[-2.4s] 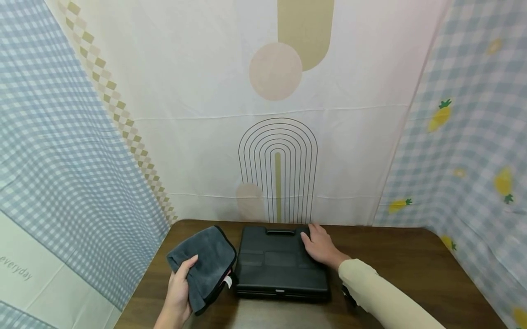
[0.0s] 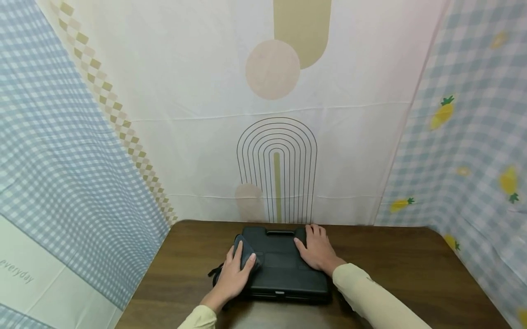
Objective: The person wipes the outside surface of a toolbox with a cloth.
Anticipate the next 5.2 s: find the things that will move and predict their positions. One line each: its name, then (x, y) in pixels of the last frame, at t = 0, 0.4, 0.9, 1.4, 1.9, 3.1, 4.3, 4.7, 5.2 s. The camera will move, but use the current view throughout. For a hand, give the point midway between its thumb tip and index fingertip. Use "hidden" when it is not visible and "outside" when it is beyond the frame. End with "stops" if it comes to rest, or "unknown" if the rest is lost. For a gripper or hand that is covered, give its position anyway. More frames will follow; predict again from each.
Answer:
dark grey cleaning cloth: (242, 260) (245, 244) (247, 232) (246, 232) (246, 234) (265, 232) (250, 231) stops
left hand: (251, 246) (254, 234) (261, 222) (262, 221) (271, 221) (291, 224) (270, 222) (253, 220) (253, 220)

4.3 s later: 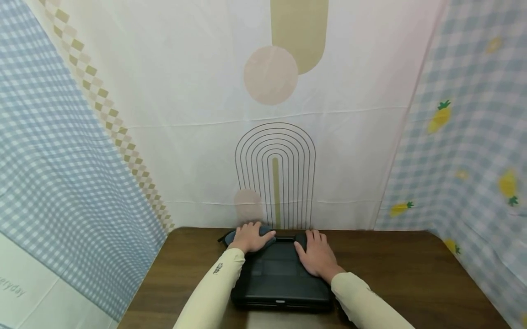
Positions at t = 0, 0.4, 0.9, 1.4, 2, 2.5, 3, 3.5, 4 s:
dark grey cleaning cloth: (249, 237) (247, 240) (246, 239) (244, 244) (240, 267) (236, 294) (236, 294) (234, 293) (258, 293)
left hand: (269, 227) (252, 225) (252, 226) (250, 227) (244, 251) (244, 288) (246, 289) (250, 299) (282, 301)

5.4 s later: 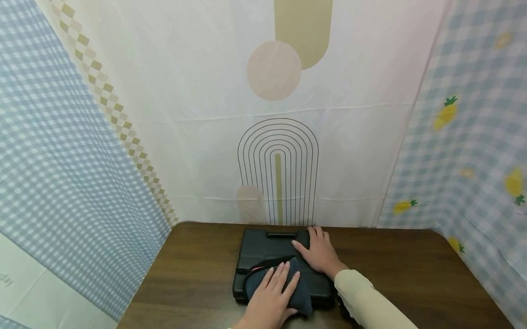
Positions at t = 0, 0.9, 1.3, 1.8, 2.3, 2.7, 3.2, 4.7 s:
dark grey cleaning cloth: (280, 286) (247, 282) (249, 280) (253, 266) (257, 242) (259, 242) (260, 241) (250, 246)
left hand: (301, 292) (269, 284) (272, 277) (275, 258) (274, 234) (276, 230) (274, 228) (250, 229)

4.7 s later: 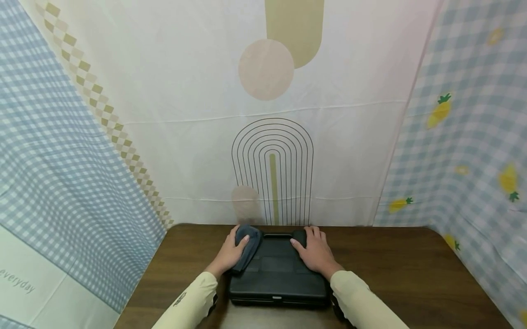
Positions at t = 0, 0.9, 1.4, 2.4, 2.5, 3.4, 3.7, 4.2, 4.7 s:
dark grey cleaning cloth: (246, 247) (239, 294) (241, 293) (265, 292) (267, 292) (269, 278) (267, 255) (269, 241) (269, 241)
left hand: (246, 230) (239, 279) (244, 281) (287, 290) (289, 290) (291, 265) (286, 241) (284, 228) (284, 227)

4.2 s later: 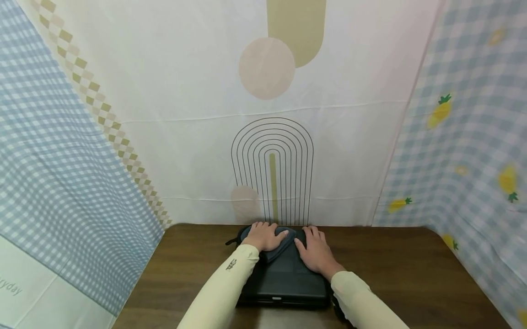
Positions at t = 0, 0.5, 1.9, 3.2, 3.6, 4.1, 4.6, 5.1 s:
dark grey cleaning cloth: (268, 241) (269, 241) (247, 241) (238, 295) (239, 294) (256, 292) (268, 291) (267, 290)
left hand: (284, 228) (283, 227) (249, 224) (241, 278) (253, 284) (279, 289) (291, 285) (290, 285)

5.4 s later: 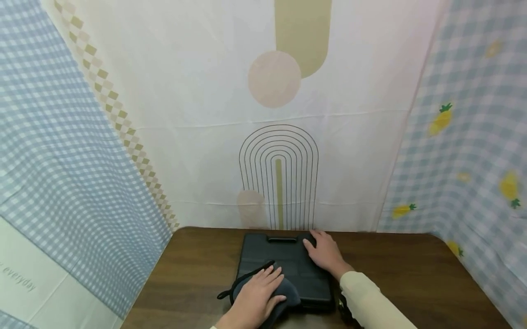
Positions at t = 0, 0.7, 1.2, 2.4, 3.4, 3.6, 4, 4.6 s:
dark grey cleaning cloth: (268, 292) (219, 296) (217, 303) (211, 305) (204, 303) (203, 304) (198, 305) (194, 306)
black plastic toolbox: (282, 271) (282, 271) (282, 271) (285, 274) (291, 262) (290, 262) (291, 272) (291, 276)
left hand: (288, 284) (219, 275) (217, 284) (211, 286) (200, 285) (199, 285) (192, 286) (189, 287)
right hand: (309, 234) (331, 240) (292, 231) (289, 243) (291, 233) (290, 241) (289, 264) (290, 313)

